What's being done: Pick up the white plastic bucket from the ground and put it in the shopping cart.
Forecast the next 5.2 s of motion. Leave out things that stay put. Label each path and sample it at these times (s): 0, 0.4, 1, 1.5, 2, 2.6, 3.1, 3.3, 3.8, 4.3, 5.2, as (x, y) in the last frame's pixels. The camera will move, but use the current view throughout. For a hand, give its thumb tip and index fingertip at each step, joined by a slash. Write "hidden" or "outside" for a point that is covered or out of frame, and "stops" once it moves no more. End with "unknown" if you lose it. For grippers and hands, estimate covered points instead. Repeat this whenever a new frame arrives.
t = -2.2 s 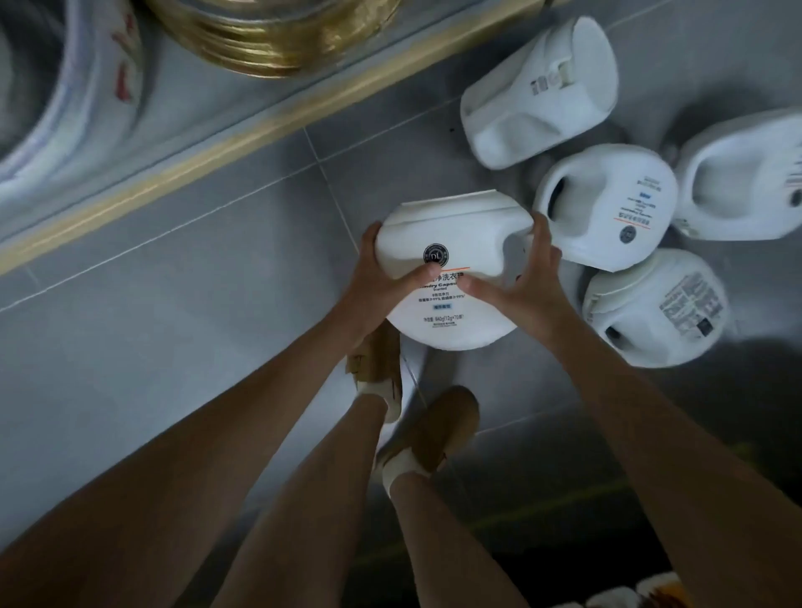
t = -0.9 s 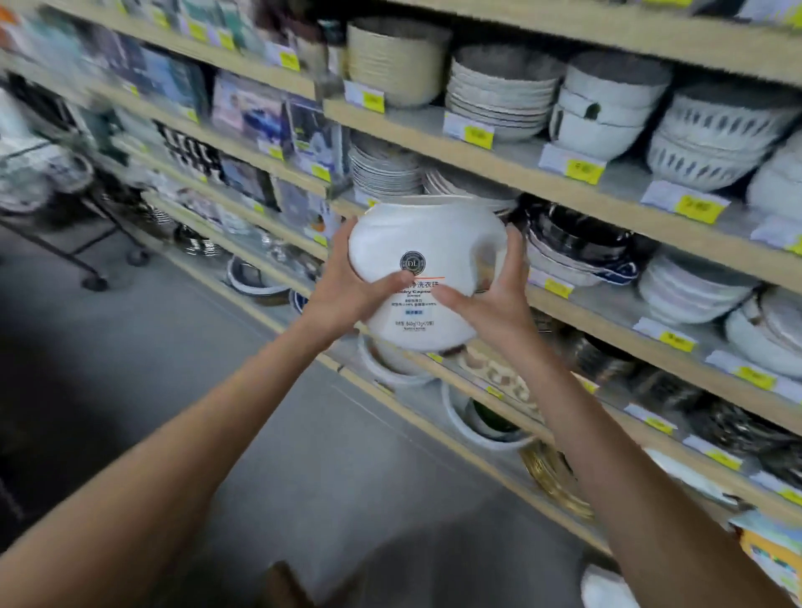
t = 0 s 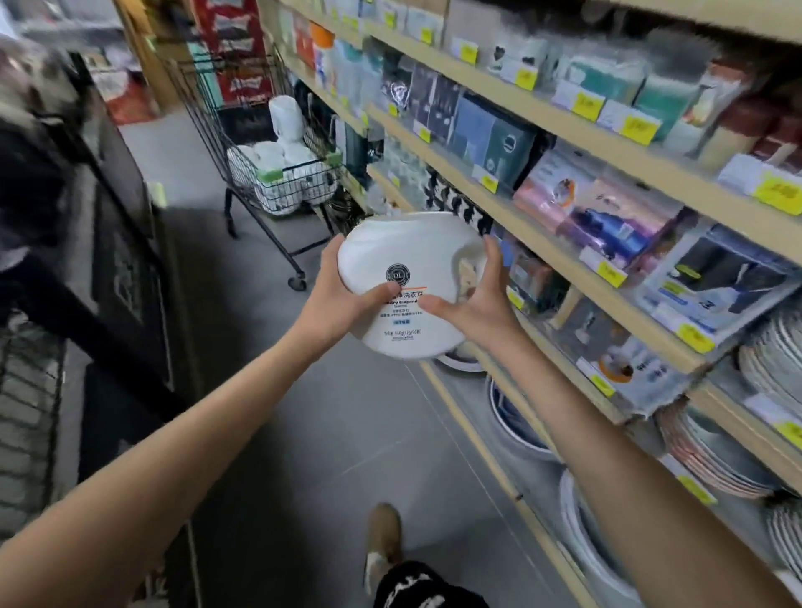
white plastic detergent bucket: (411, 286) (281, 187) (204, 111) (252, 94) (272, 95) (297, 120) (302, 125) (300, 123) (298, 122) (298, 122) hidden
left hand: (396, 288)/(365, 245) (271, 179)/(235, 159) (191, 98)/(170, 86) (243, 84)/(229, 74) (265, 90)/(260, 80) (282, 124)/(294, 111) (286, 129)/(296, 114) (285, 126)/(296, 113) (289, 108)/(297, 103) (312, 94)/(325, 95) (366, 207)/(393, 217)
right hand: (418, 299)/(483, 235) (288, 195)/(329, 149) (207, 116)/(245, 91) (256, 98)/(290, 85) (273, 96)/(304, 96) (283, 121)/(314, 128) (292, 134)/(318, 132) (292, 131)/(317, 131) (297, 116)/(314, 123) (309, 113)/(323, 116) (360, 230)/(376, 243)

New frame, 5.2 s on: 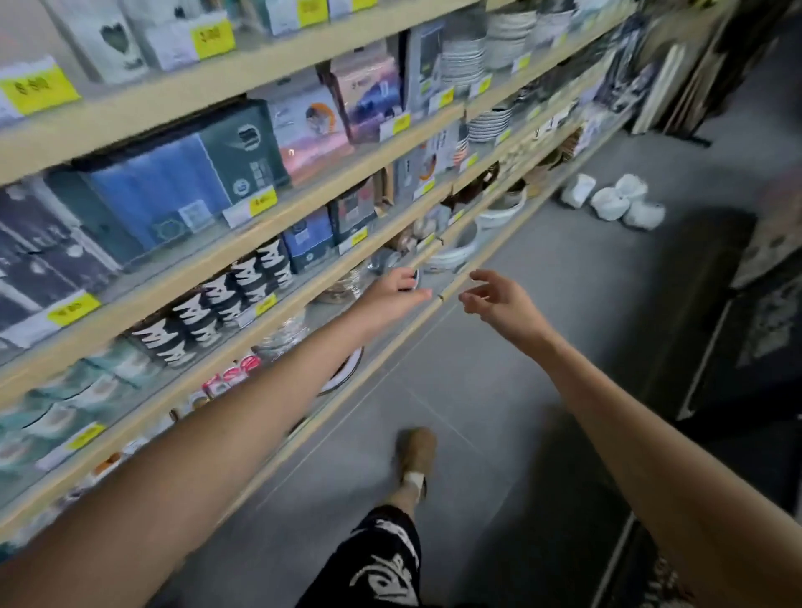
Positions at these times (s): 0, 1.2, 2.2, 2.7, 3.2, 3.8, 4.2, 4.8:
white plastic detergent bucket: (578, 191) (578, 191) (578, 191) (578, 191) (578, 191) (580, 190) (575, 192) (597, 173)
left hand: (432, 288)/(415, 267) (709, 99)/(690, 98) (682, 67)/(674, 66) (679, 69)/(660, 72) (621, 142)/(606, 138) (594, 183)/(575, 175) (588, 185)/(569, 180) (610, 167)/(589, 160)
right hand: (461, 297)/(466, 278) (719, 115)/(716, 114) (696, 73)/(691, 74) (690, 75)/(688, 71) (626, 144)/(624, 143) (587, 178)/(589, 182) (583, 176)/(580, 181) (607, 155)/(606, 162)

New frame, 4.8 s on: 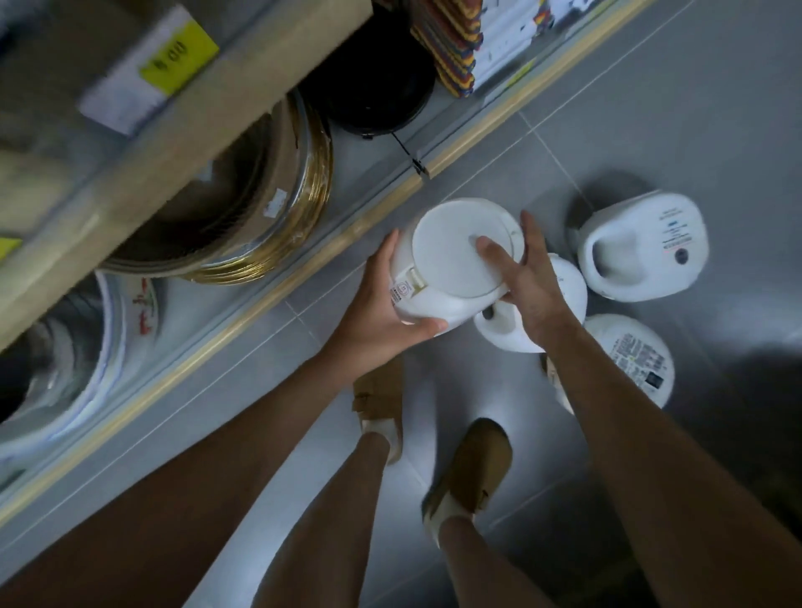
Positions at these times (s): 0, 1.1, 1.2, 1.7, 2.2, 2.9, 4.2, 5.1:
white plastic detergent bucket: (454, 263) hidden hidden hidden hidden hidden outside outside

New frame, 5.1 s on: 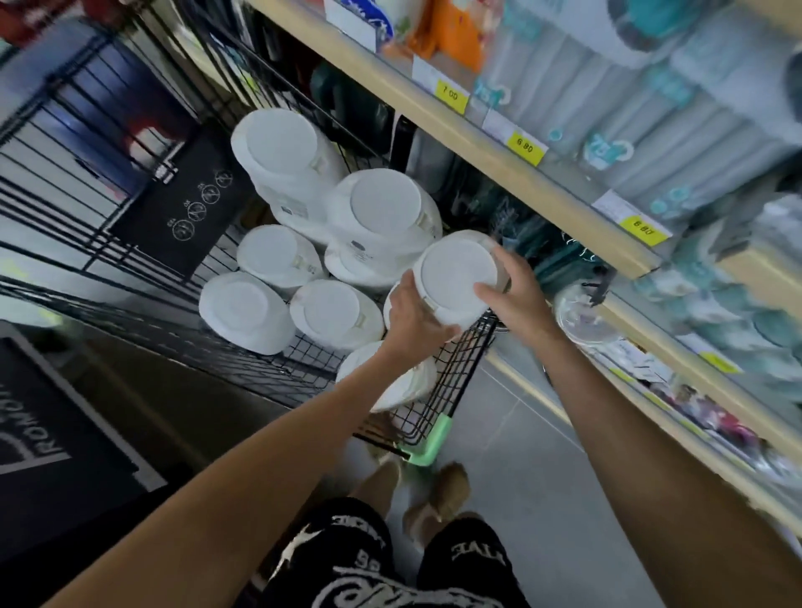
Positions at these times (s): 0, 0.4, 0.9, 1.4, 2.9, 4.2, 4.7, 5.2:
white plastic detergent bucket: (456, 278) (695, 596) stops
black wire shopping cart: (294, 257) (294, 257) (294, 257) (303, 252) (357, 328) (440, 395) (464, 394) (458, 405)
left hand: (462, 331)/(408, 276) (396, 359)/(376, 312) (286, 369)/(281, 319) (220, 367)/(227, 354) (310, 546)/(311, 525) outside outside outside
right hand: (477, 285)/(489, 247) (462, 347)/(476, 311) (329, 384)/(345, 348) (268, 399)/(279, 401) (362, 575)/(365, 557) outside outside outside

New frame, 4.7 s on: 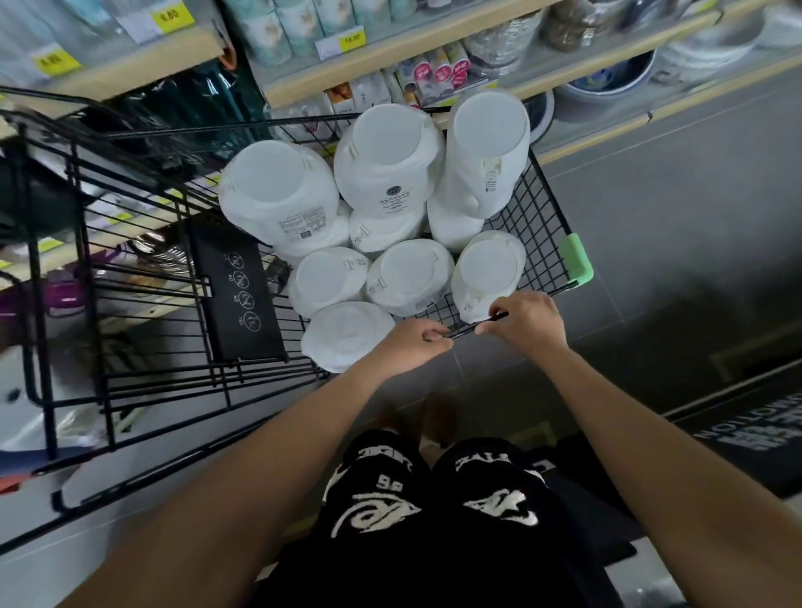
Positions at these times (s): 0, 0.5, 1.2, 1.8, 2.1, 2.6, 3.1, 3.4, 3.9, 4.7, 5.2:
black wire shopping cart: (320, 257) (680, 155) stops
left hand: (452, 340)/(448, 329) (446, 333)/(448, 310) (734, 131)/(722, 111) outside outside outside outside outside outside outside outside
right hand: (472, 327)/(492, 316) (480, 319)/(497, 297) (765, 149)/(763, 143) outside outside outside outside outside outside outside outside

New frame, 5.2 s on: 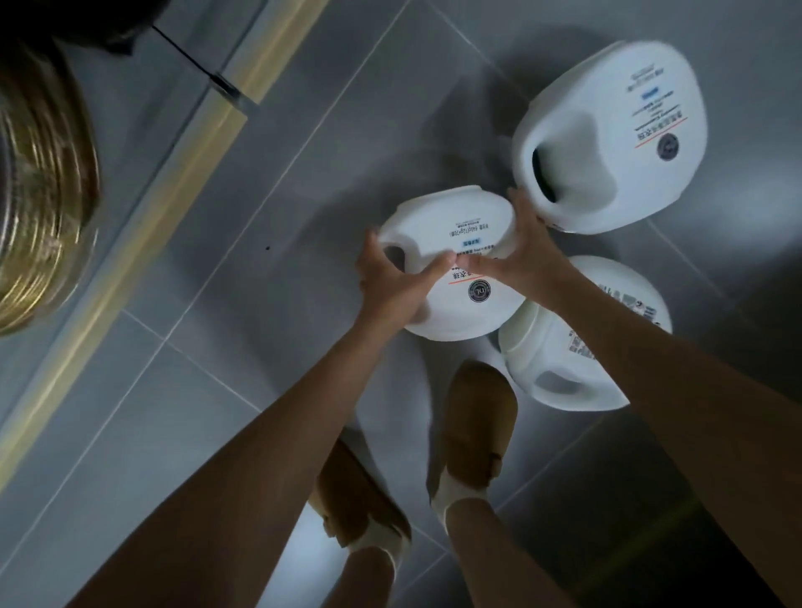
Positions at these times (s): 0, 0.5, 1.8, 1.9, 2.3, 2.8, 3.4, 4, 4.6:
white plastic detergent bucket: (452, 263) (431, 302) hidden hidden hidden hidden hidden hidden outside
left hand: (451, 254)/(372, 226) (410, 314)/(320, 251) unknown
right hand: (448, 260)/(502, 194) (415, 323)/(483, 229) unknown

